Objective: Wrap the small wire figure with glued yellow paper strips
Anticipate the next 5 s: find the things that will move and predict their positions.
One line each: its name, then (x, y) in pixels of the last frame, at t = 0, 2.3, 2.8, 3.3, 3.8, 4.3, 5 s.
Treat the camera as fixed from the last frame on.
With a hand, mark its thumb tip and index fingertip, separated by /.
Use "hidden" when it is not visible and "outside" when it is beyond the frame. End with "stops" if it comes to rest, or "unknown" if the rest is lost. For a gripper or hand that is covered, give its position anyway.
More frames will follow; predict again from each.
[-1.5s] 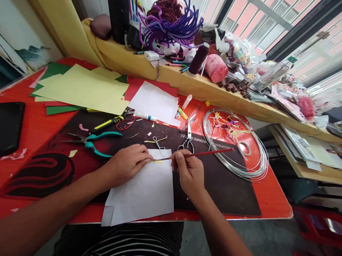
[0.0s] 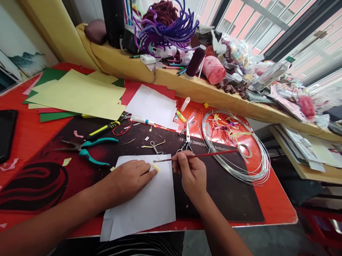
thin red glue brush: (196, 156) (215, 67) (209, 69) (203, 79) (200, 84) stops
short yellow paper strip: (155, 168) (155, 168) (155, 168) (155, 168) (155, 168) (163, 164) (161, 167)
right hand: (181, 153)/(173, 161) (203, 73)/(199, 83) (199, 74)/(196, 85) (191, 86)/(190, 93) (187, 104)/(187, 110) (166, 161)/(163, 160) (163, 165)/(160, 167)

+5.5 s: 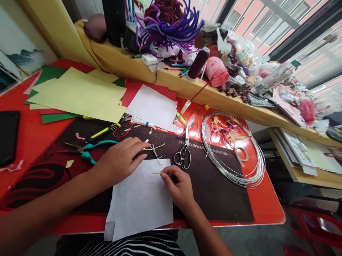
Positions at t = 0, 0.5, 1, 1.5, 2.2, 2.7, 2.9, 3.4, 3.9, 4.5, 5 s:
short yellow paper strip: (157, 173) (157, 173) (158, 174) (158, 173) (163, 164) (164, 164) (164, 163) (164, 163) (165, 162) (167, 161) (168, 160)
small twisted wire figure: (154, 151) (156, 153) (156, 154) (157, 151) (155, 149) (156, 156) (157, 158) (157, 160) (157, 160) (159, 162) (160, 161)
left hand: (146, 152)/(150, 146) (155, 149)/(153, 149) (154, 153)/(152, 150) (157, 152)/(161, 146) (158, 152)/(152, 149) (159, 159)/(153, 156) (159, 161)/(154, 158) (160, 162)/(155, 160) (161, 164)/(155, 161) (163, 166)/(155, 163) (163, 166)/(155, 164)
right hand: (163, 173)/(161, 176) (164, 173)/(162, 177) (164, 173)/(162, 177) (164, 172)/(162, 176) (168, 164)/(167, 169) (170, 163)/(168, 169) (170, 163)/(168, 168) (171, 164)/(169, 167) stops

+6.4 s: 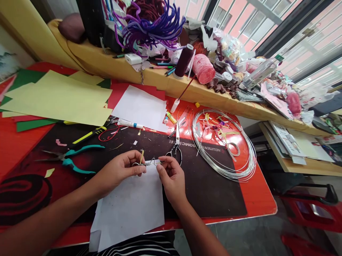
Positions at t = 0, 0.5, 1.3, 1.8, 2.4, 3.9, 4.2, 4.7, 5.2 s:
short yellow paper strip: (157, 164) (154, 167) (144, 174) (145, 175) (145, 176) (148, 173) stops
small twisted wire figure: (146, 164) (143, 164) (142, 165) (142, 166) (141, 166) (140, 165) stops
right hand: (158, 165)/(158, 160) (156, 166)/(155, 170) (145, 176)/(148, 179) (146, 175)/(150, 180) (147, 176)/(150, 180) (153, 170)/(154, 175) (149, 174)/(150, 173) stops

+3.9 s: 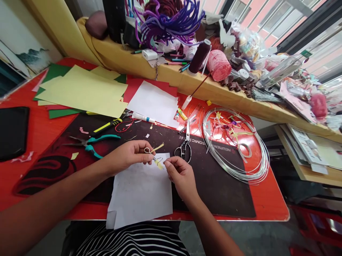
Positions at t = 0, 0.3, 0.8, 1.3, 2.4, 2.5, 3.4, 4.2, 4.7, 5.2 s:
short yellow paper strip: (159, 164) (159, 163) (159, 163) (158, 162) (159, 161) (159, 161) (161, 159) (160, 158) (162, 158) (160, 155)
left hand: (156, 157)/(154, 156) (156, 157)/(154, 156) (156, 158)/(154, 157) (157, 156)/(154, 156) (155, 154)/(153, 153) (155, 153)/(153, 153) (155, 163)/(160, 143) (160, 160)/(159, 155) (158, 148)/(155, 152) (156, 145)/(152, 151)
right hand: (165, 162)/(165, 167) (161, 166)/(161, 165) (161, 165)/(159, 166) (160, 166)/(158, 165) (161, 164)/(160, 167) (162, 165)/(160, 165) (167, 163)/(164, 165) (166, 163)/(163, 165) (168, 162)/(165, 163) (165, 161)/(164, 156)

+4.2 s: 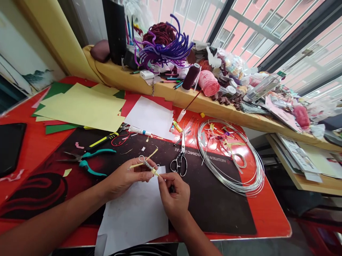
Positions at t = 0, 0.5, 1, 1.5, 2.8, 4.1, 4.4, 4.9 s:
short yellow paper strip: (155, 172) (158, 172) (155, 169) (157, 172) (158, 172) (162, 175) (162, 175) (160, 170)
small twisted wire figure: (147, 164) (150, 165) (148, 164) (149, 167) (150, 166) (152, 168) (152, 169) (150, 165)
left hand: (155, 174)/(155, 169) (153, 162)/(151, 166) (151, 159)/(148, 165) (153, 162)/(148, 168) (152, 160)/(149, 167) (156, 164)/(152, 172) (155, 164)/(152, 173) (152, 160)/(148, 167)
right hand: (161, 177)/(158, 179) (163, 176)/(161, 178) (161, 175)/(160, 169) (158, 175)/(157, 172) (157, 174)/(156, 175) (157, 174)/(160, 177) (157, 174)/(160, 178) (158, 175)/(159, 172)

